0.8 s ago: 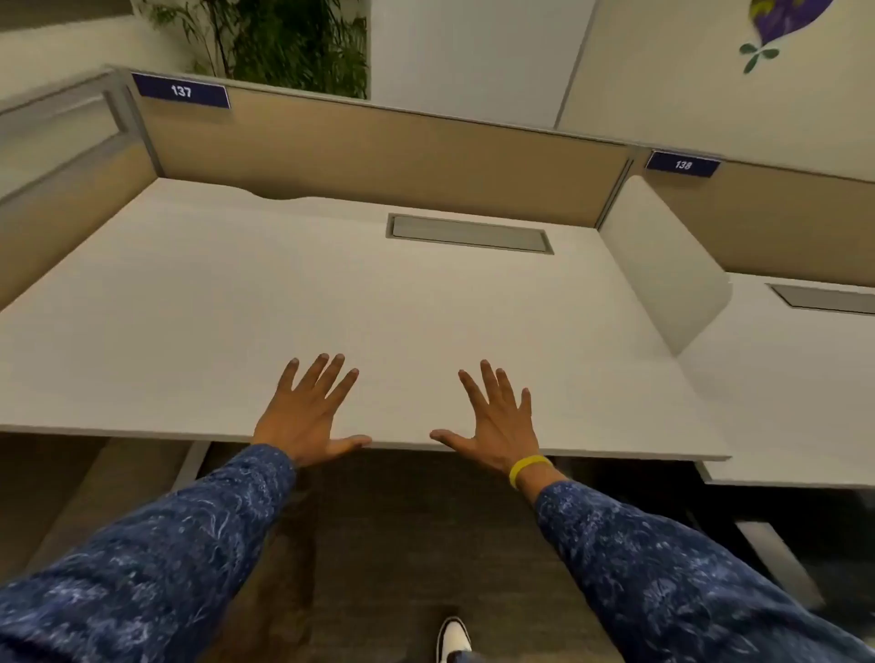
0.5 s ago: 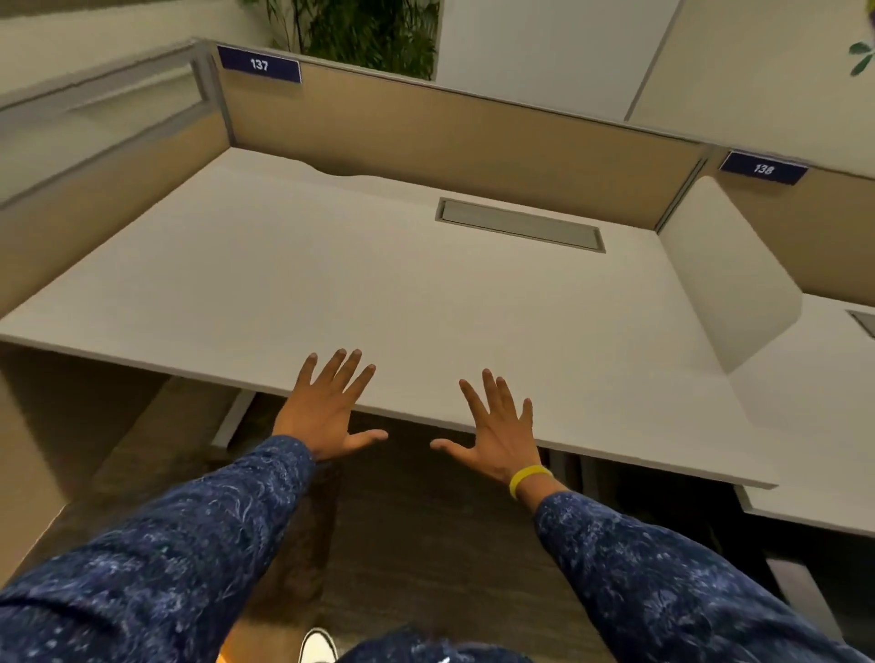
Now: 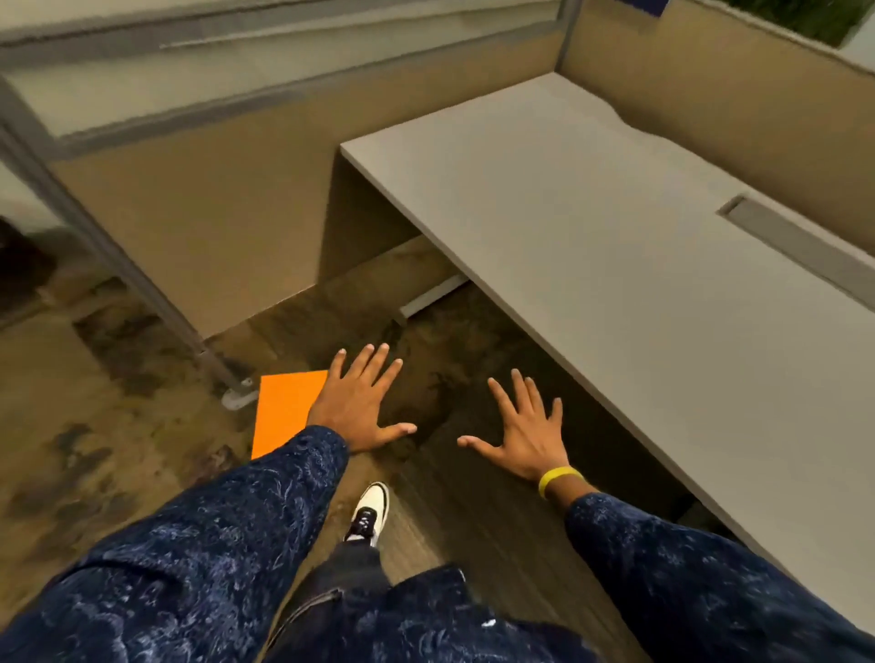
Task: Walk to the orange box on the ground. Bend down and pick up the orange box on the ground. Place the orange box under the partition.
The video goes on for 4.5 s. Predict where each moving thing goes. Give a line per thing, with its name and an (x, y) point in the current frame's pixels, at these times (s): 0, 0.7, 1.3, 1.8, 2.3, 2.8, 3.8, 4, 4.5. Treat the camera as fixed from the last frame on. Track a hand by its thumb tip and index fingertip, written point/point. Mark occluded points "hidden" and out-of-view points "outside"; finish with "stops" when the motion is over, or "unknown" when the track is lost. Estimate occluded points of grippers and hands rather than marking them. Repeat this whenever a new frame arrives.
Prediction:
orange box: (291, 410) (291, 410) (291, 410) (291, 410) (297, 422) (303, 427) (416, 369) (424, 359) (425, 360)
left hand: (415, 422)/(396, 357) (209, 474)/(179, 433) (235, 449)/(201, 440) (266, 453)/(236, 456) (278, 458)/(256, 462) (286, 473)/(271, 462) (388, 392)/(383, 376) (396, 380)/(393, 364) (398, 380)/(393, 363)
right hand: (460, 436)/(491, 376) (299, 456)/(327, 399) (311, 444)/(326, 410) (318, 441)/(329, 412) (315, 455)/(348, 436) (322, 465)/(337, 445) (421, 408)/(431, 400) (427, 394)/(440, 388) (428, 393)/(441, 387)

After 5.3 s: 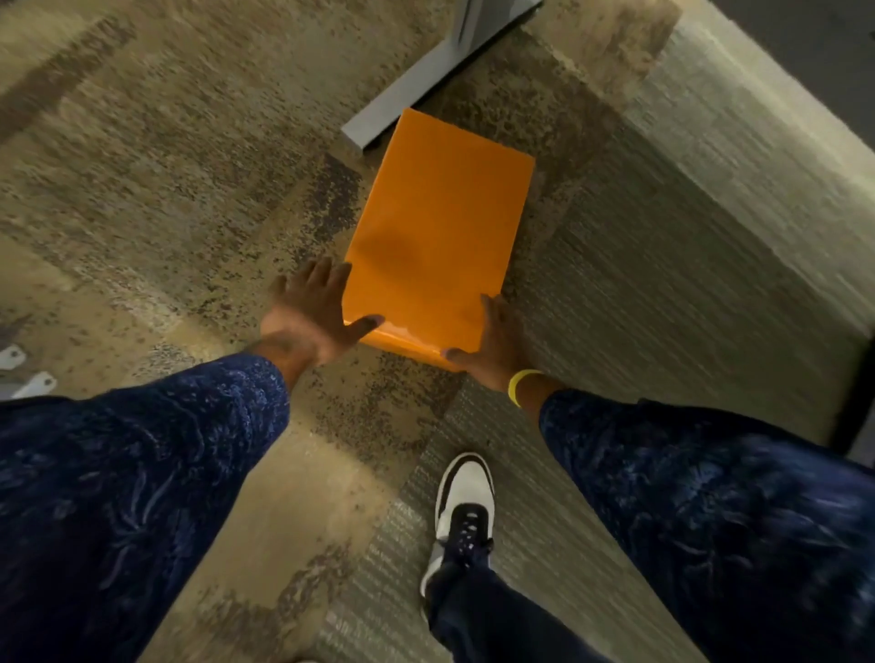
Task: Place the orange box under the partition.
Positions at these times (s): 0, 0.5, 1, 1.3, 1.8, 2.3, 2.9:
orange box: (439, 236) (439, 236) (439, 236) (433, 231) (436, 229) (460, 150) (448, 141)
left hand: (384, 315)/(348, 256) (406, 290)/(375, 221) (392, 299)/(379, 237) (395, 309)/(379, 238) (396, 286)/(364, 225) (409, 174)/(402, 117) (402, 157)/(390, 105)
right hand: (443, 350)/(485, 292) (442, 323)/(489, 266) (437, 296)/(505, 280) (428, 299)/(503, 289) (435, 297)/(482, 288) (442, 213)/(488, 214) (437, 190)/(478, 197)

